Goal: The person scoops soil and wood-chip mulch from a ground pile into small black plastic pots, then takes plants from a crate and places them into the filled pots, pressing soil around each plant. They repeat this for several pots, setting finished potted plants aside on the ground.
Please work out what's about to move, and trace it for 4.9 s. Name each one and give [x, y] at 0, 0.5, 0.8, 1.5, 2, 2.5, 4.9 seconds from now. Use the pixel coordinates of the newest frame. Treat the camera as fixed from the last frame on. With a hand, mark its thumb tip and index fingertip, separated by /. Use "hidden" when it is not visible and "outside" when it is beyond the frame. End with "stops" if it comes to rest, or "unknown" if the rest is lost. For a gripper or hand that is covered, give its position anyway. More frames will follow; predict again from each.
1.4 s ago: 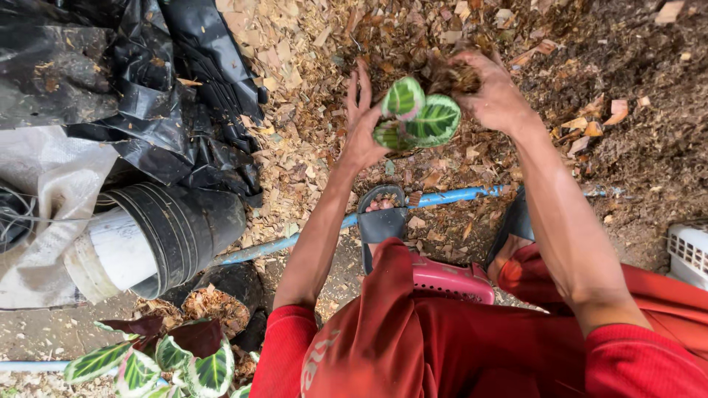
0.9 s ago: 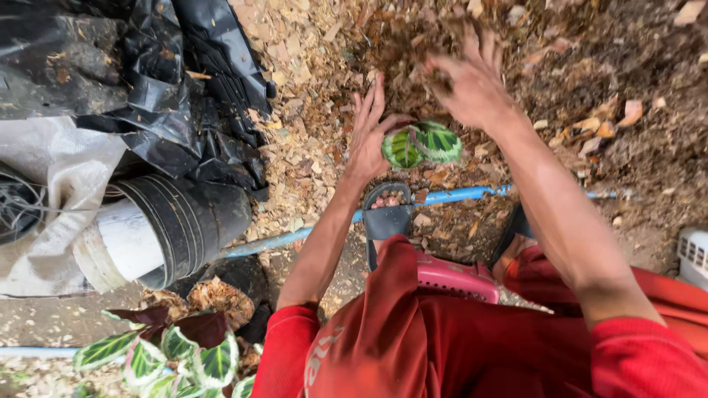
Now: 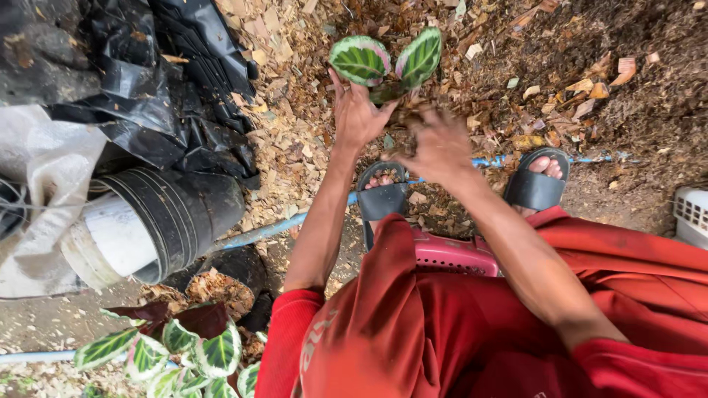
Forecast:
striped-leaf plant in black plastic pot: [387, 86] [387, 98] [388, 93] [646, 82] [639, 378] outside hidden
left hand: [399, 94]/[361, 57] [364, 111]/[324, 68] [357, 104]/[347, 103] [519, 49]/[517, 58] [641, 217]/[659, 196] [604, 203]/[613, 175] [451, 120]/[450, 99]
right hand: [391, 157]/[411, 117] [433, 94]/[440, 80] [439, 83]/[440, 69] outside/[707, 105] outside outside/[649, 395] unknown

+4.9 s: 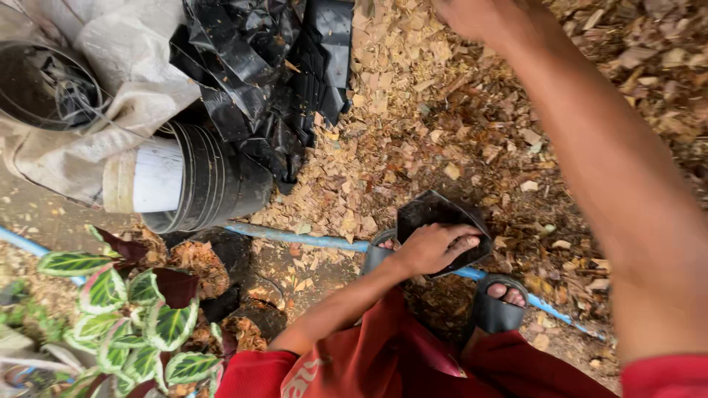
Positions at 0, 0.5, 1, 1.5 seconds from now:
empty black plastic bag pot: [442, 228] [443, 218] [443, 242] [447, 244]
left hand: [474, 246]/[481, 228] [432, 212]/[441, 195] [441, 235]/[445, 224] [429, 236]/[434, 234]

